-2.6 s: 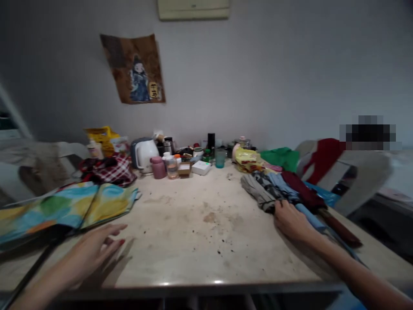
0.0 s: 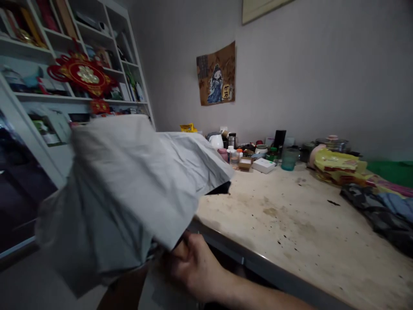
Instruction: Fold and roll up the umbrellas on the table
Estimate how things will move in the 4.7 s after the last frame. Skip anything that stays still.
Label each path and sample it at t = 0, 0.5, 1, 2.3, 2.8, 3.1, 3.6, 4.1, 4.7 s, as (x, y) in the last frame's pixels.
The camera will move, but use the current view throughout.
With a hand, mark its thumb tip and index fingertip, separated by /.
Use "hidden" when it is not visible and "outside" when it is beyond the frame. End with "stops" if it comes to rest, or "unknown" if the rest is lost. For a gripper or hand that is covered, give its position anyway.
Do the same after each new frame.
light grey umbrella with wooden handle: (132, 194) (91, 143) (92, 158) hidden (163, 172) (162, 174) (210, 165) stops
grey camouflage umbrella: (379, 215) (379, 215) (379, 215) (379, 215) (379, 215) (379, 215) (389, 195) (323, 181) (341, 169)
right hand: (164, 267)/(172, 256) (173, 235)/(175, 237) (173, 210)/(171, 223) (180, 260)/(177, 235) unknown

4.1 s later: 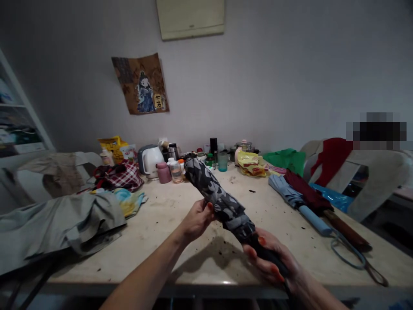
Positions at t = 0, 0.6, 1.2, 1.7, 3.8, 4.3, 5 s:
grey camouflage umbrella: (221, 202) (237, 179) hidden (311, 123) hidden (27, 240) (120, 215)
light blue umbrella: (289, 193) (289, 193) (289, 193) (289, 193) (289, 193) (289, 193) (284, 177)
left hand: (214, 203)/(219, 207) (176, 188)/(200, 176) (252, 194)/(255, 200) (194, 157)/(197, 163) unknown
right hand: (258, 240)/(249, 243) (268, 212)/(271, 203) (243, 219)/(248, 225) (279, 192)/(284, 204) (263, 213)/(261, 204) unknown

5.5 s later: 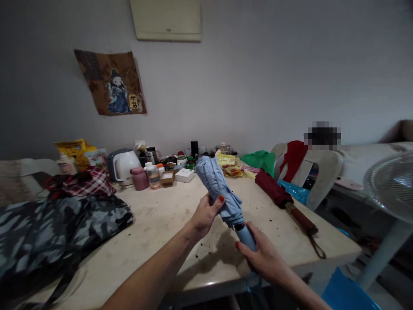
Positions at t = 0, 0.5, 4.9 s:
light blue umbrella: (219, 191) (215, 198) outside
left hand: (225, 196)/(227, 195) (213, 207)/(222, 199) unknown
right hand: (238, 241)/(239, 234) (251, 254)/(235, 274) (76, 223)/(82, 227)

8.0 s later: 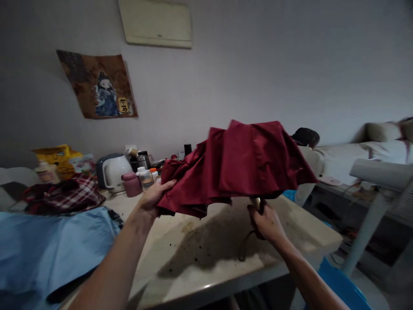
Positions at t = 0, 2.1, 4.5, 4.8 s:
maroon umbrella with brown handle: (239, 168) (239, 176) (255, 159) (241, 154)
right hand: (248, 208)/(252, 210) (232, 209)/(237, 217) (232, 185)/(236, 191) (235, 184)/(234, 190)

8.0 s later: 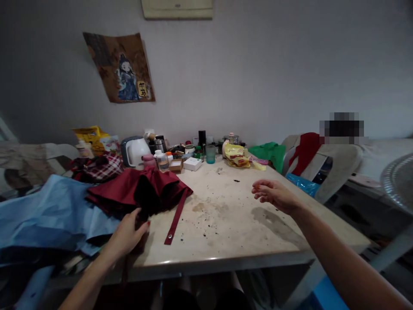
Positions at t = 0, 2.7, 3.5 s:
light blue umbrella: (55, 220) (228, 124) (246, 125)
left hand: (147, 221)/(144, 212) (212, 178)/(214, 176) (228, 177)/(225, 183)
right hand: (254, 188)/(254, 187) (228, 176)/(220, 170) (229, 156)/(224, 164)

